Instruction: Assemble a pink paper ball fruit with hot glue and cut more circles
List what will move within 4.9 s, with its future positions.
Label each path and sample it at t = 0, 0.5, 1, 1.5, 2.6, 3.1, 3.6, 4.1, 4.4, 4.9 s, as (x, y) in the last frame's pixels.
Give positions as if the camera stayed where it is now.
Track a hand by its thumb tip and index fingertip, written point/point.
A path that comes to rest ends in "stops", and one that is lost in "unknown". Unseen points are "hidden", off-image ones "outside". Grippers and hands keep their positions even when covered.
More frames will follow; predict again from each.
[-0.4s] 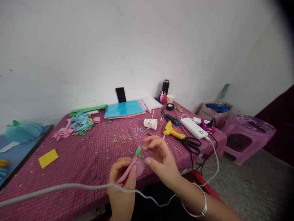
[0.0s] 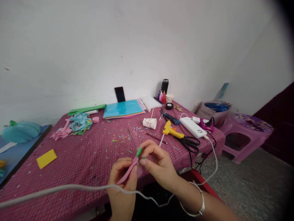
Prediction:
pink paper fruit with green leaves: (132, 167) (133, 167) (133, 169) (130, 164) (123, 162) (124, 162) (127, 162) (134, 159) (140, 160) (145, 161)
left hand: (134, 165)/(132, 166) (134, 166)/(132, 166) (135, 166)/(133, 166) (134, 159)/(130, 157) (127, 155)/(121, 154) (126, 157)/(121, 157) (129, 156)/(124, 155) (138, 157)/(134, 156) (143, 167)/(138, 154) (140, 167)/(141, 156)
right hand: (140, 162)/(144, 161) (141, 160)/(145, 161) (140, 158)/(144, 159) (144, 153)/(142, 151) (137, 156)/(137, 160) (139, 156)/(137, 158) (138, 159)/(140, 161) (138, 162)/(144, 164) (142, 159)/(148, 161) (144, 163)/(149, 163)

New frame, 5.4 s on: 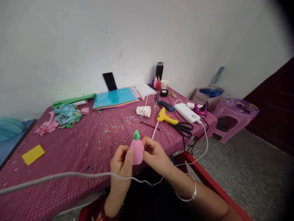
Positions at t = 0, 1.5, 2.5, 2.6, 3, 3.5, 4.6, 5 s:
pink paper fruit with green leaves: (137, 150) (134, 145) (136, 152) (136, 150) (136, 146) (126, 146) (114, 144) (118, 144)
left hand: (131, 148)/(132, 156) (131, 148)/(130, 149) (119, 144)/(139, 148) (120, 148)/(138, 146) (137, 148)/(135, 142) (122, 147)/(123, 153) (110, 147)/(110, 141) (110, 150)/(110, 140)
right hand: (136, 152)/(142, 152) (147, 144)/(143, 137) (139, 140)/(138, 145) (140, 137)/(140, 142) (144, 136)/(142, 140) (144, 143)/(142, 138) (137, 152)/(139, 146) (139, 147)/(142, 151)

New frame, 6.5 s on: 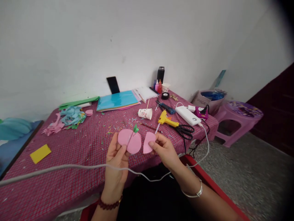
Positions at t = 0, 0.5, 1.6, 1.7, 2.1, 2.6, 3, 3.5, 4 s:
pink paper fruit with green leaves: (130, 140) (129, 140) (129, 140) (128, 141) (121, 139) (114, 130) (119, 129) (109, 125) (122, 127)
folded pink paper circle: (149, 142) (150, 144) (147, 139) (147, 140) (138, 144) (132, 131) stops
left hand: (126, 144)/(117, 134) (128, 144)/(124, 140) (127, 145)/(122, 145) (125, 146)/(120, 144) (117, 143)/(113, 142) (114, 132)/(112, 136) (120, 130)/(119, 134) (108, 127)/(104, 126) (120, 125)/(119, 126)
right hand: (149, 142)/(151, 145) (150, 144)/(152, 148) (148, 139)/(152, 144) (148, 139)/(152, 144) (139, 141)/(142, 145) (130, 132)/(129, 133) (126, 132)/(125, 133) (143, 135)/(143, 138) (167, 124)/(166, 117)

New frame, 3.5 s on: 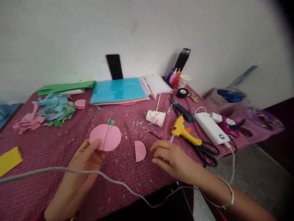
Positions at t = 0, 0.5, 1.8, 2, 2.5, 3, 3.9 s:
pink paper fruit with green leaves: (106, 137) (124, 137) (124, 145) (124, 145) (123, 144) (123, 143) (121, 142)
yellow hot glue gun: (182, 130) (180, 127) (161, 148) (156, 154) (158, 151) (158, 148) (149, 160)
left hand: (104, 140)/(97, 138) (121, 136)/(120, 135) (120, 143)/(121, 139) (120, 142)/(121, 137) (120, 142)/(120, 137) (120, 141)/(119, 140) (116, 140)/(117, 138)
right hand: (154, 158)/(153, 162) (184, 137)/(183, 125) unknown

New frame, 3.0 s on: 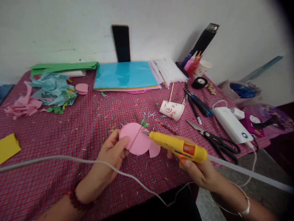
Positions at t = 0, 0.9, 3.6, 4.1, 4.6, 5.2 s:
pink paper fruit with green leaves: (136, 138) (133, 136) (130, 132) stops
yellow hot glue gun: (179, 146) (164, 161) (171, 156) (169, 157) (166, 158) (169, 158)
left hand: (131, 136)/(129, 134) (127, 134)/(128, 132) (126, 131)/(126, 125) stops
right hand: (178, 161)/(170, 141) (169, 176)/(160, 151) (174, 169)/(168, 144) unknown

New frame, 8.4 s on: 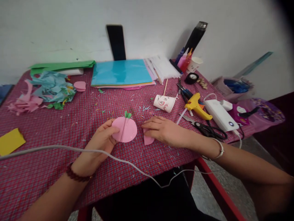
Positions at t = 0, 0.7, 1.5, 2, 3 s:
folded pink paper circle: (149, 136) (154, 130) (154, 121) (160, 118) (168, 116)
right hand: (150, 137)/(145, 138) (151, 131)/(154, 128) (155, 128)/(150, 122) (160, 123)/(161, 120) (166, 119)/(163, 115)

